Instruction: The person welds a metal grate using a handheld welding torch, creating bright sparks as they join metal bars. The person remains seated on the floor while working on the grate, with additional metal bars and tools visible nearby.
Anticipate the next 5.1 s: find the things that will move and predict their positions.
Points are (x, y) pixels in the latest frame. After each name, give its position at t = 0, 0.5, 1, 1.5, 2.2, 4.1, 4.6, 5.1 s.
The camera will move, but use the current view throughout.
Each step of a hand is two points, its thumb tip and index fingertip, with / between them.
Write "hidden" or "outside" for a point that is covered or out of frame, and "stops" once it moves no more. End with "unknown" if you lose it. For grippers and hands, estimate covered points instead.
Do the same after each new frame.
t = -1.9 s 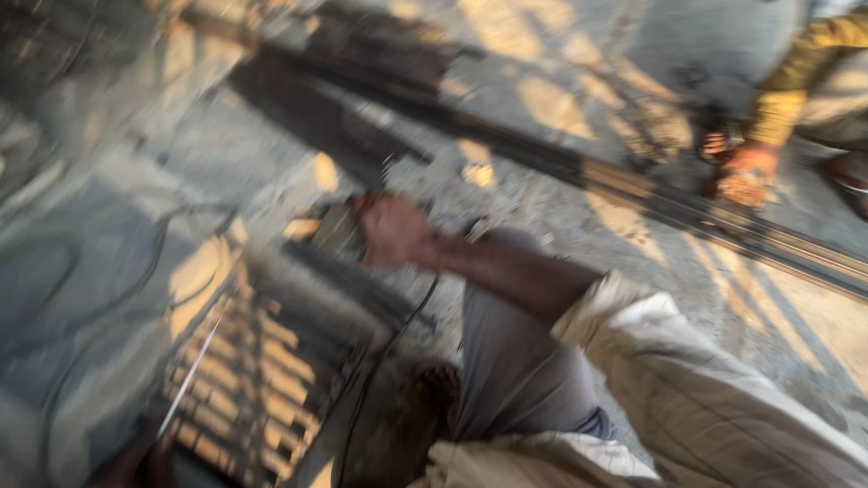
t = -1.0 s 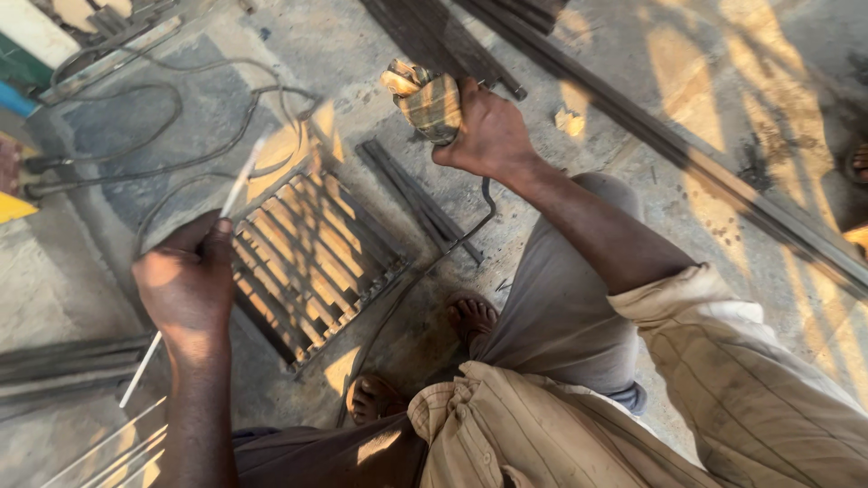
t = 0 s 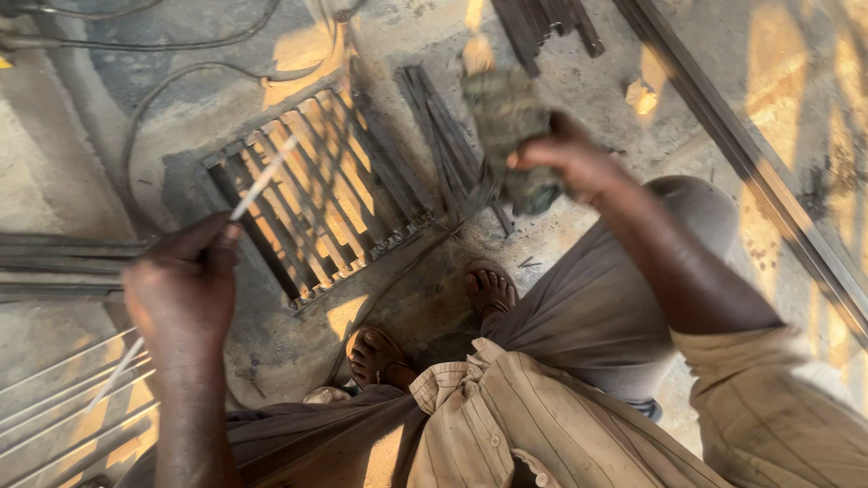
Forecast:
cloth-wrapped welding electrode holder: (505, 119) (436, 187) (479, 125) (461, 165) (455, 184) (455, 130) (528, 114) outside
thin welding rod: (224, 233) (259, 231) (284, 224) (301, 232) (289, 235) hidden hidden hidden
electrode holder cable: (423, 258) (386, 281) (408, 251) (401, 258) (395, 267) (377, 309) (414, 303) (562, 175)
left hand: (232, 224)/(225, 214) (278, 224)/(263, 208) (287, 171)/(300, 168) (321, 215)/(315, 211) (313, 225)/(303, 217) unknown
right hand: (512, 158)/(516, 115) (457, 219)/(441, 176) (483, 151)/(516, 99) (470, 208)/(461, 159) (479, 212)/(475, 172) (453, 196)/(438, 141) (604, 105)/(537, 89) outside

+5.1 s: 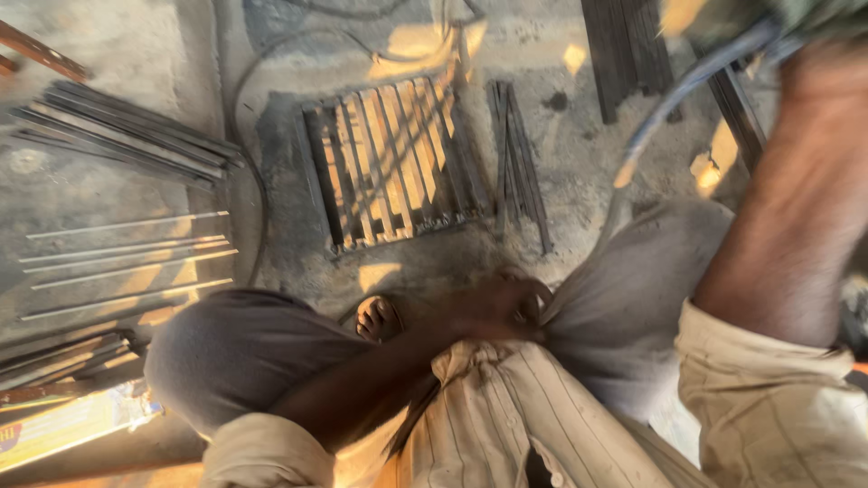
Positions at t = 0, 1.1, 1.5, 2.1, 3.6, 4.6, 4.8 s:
cloth-wrapped welding electrode holder: (766, 19) (409, 190) (401, 184) stops
electrode holder cable: (613, 210) (442, 284) (414, 275) (425, 275) (426, 285) stops
left hand: (545, 340)/(552, 312) (422, 338)/(422, 327) (394, 339)/(387, 325) (407, 337)/(403, 326) (405, 354)/(401, 341) stops
right hand: outside (390, 216)/(415, 186) (381, 210)/(402, 182) (368, 203)/(392, 174) stops

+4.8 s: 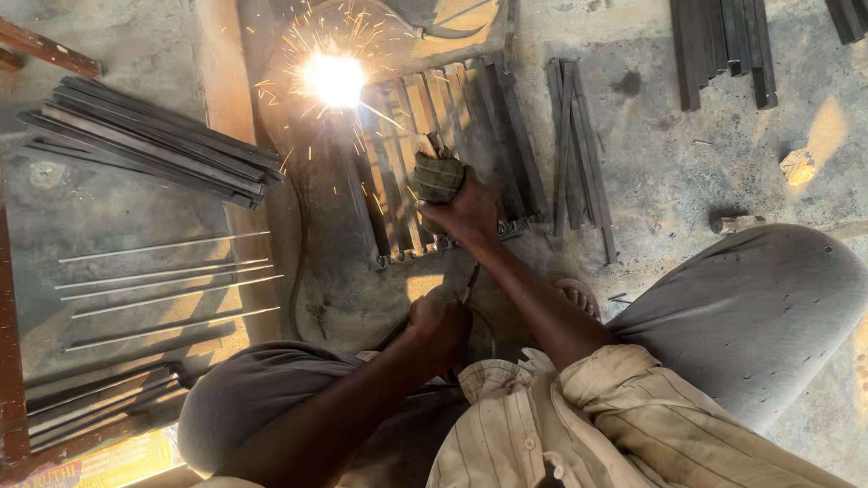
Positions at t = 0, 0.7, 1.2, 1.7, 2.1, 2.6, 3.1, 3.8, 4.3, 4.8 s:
cloth-wrapped welding electrode holder: (438, 176) (460, 175) (439, 178) stops
left hand: (449, 352)/(445, 343) (452, 352)/(445, 340) (448, 356)/(442, 343) (448, 346)/(446, 332) (451, 362)/(442, 338) (452, 372)/(446, 343) (455, 366)/(449, 337) (455, 356)/(448, 336) (449, 351)/(441, 340) (448, 354)/(440, 340)
right hand: (416, 205)/(440, 167) (442, 177)/(450, 165) (415, 201)/(441, 167) (419, 205)/(432, 174) (418, 206)/(444, 172) (419, 206)/(444, 175) (421, 205)/(442, 177) (421, 206)/(441, 177) (414, 202)/(435, 170) (413, 202)/(435, 170)

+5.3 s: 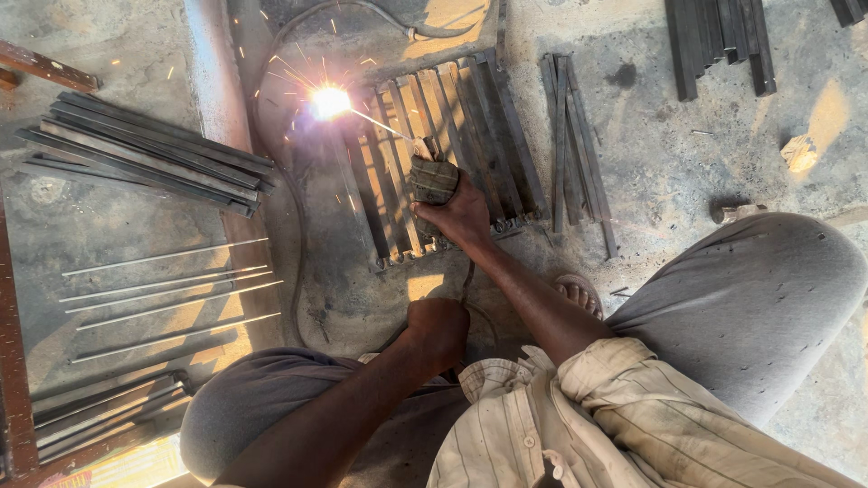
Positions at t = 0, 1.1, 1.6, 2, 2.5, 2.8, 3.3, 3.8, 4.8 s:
thin welding rod: (377, 122) (390, 110) (389, 112) stops
left hand: (452, 347)/(444, 339) (448, 349)/(437, 326) (444, 341)/(437, 325) (443, 337)/(440, 314) (443, 339)/(443, 312) (443, 341)/(443, 309) (443, 335)/(444, 321) (444, 348)/(442, 327) (443, 355)/(438, 333)
right hand: (411, 204)/(433, 170) (420, 200)/(443, 170) (420, 202)/(445, 170) (417, 200)/(442, 169) (421, 203)/(447, 173) (422, 203)/(447, 176) (424, 206)/(454, 178) (421, 204)/(446, 173) (421, 202)/(441, 172)

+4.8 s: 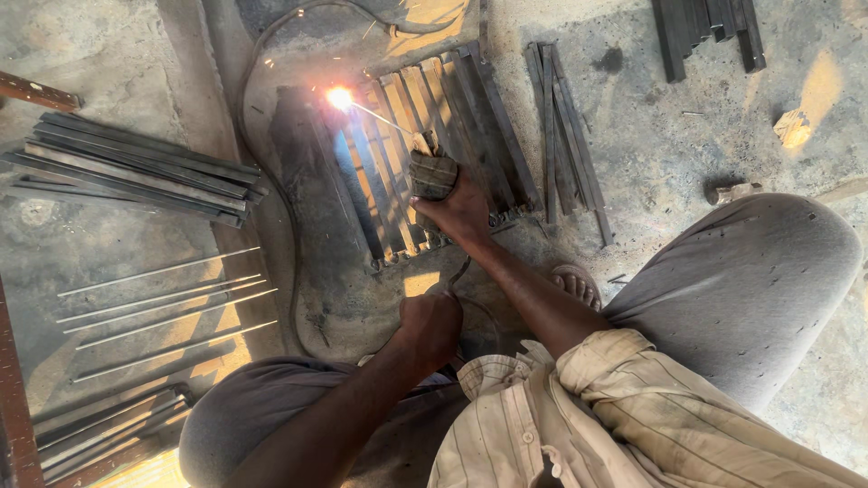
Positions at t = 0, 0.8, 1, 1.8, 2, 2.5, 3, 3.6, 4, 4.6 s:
cloth-wrapped welding electrode holder: (433, 174) (452, 168) (461, 188) (439, 151) (375, 177) (376, 168) (463, 172) (423, 174) stops
thin welding rod: (378, 117) (389, 115) (396, 119) (384, 108) (342, 122) (348, 117) (404, 105) (374, 114) (370, 112) (383, 121)
electrode holder cable: (457, 275) (455, 271) (446, 270) (460, 268) (439, 280) (428, 275) (431, 254) (449, 266) stops
left hand: (446, 352)/(439, 330) (445, 340)/(438, 328) (443, 340)/(437, 325) (435, 319)/(429, 300) (424, 322)/(421, 298) (423, 328)/(419, 267) (432, 318)/(423, 258) (440, 322)/(437, 265) stops
right hand: (414, 201)/(433, 169) (430, 176)/(437, 165) (458, 152)/(444, 166) (414, 164)/(422, 150) (389, 201)/(408, 158) (383, 201)/(398, 165) (455, 144)/(448, 149) (407, 200)/(433, 163) stops

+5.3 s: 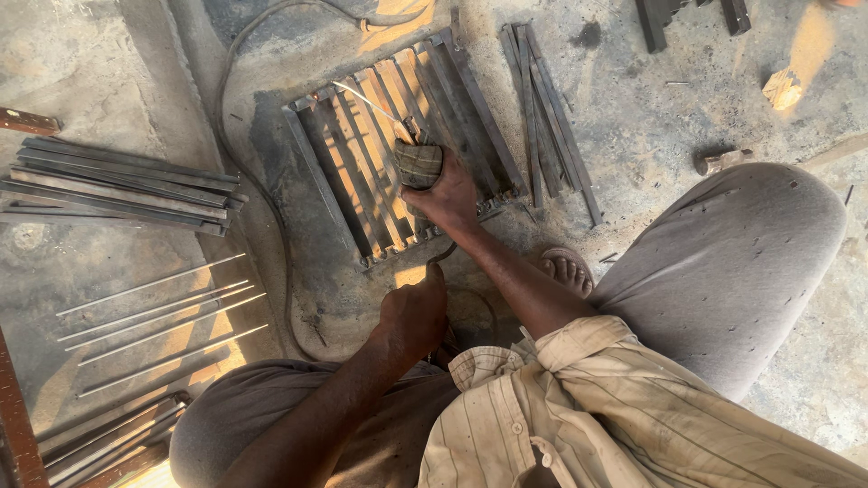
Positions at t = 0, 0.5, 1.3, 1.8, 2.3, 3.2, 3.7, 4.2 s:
cloth-wrapped welding electrode holder: (418, 163) (422, 163) (434, 156) stops
left hand: (436, 316)/(426, 264) (438, 314)/(430, 262) (447, 307)/(440, 270) (450, 306)/(443, 254) (452, 296)/(444, 255) (452, 303)/(443, 254) stops
right hand: (403, 189)/(422, 154) (408, 190)/(425, 157) (416, 184)/(436, 147) (410, 179)/(427, 141) stops

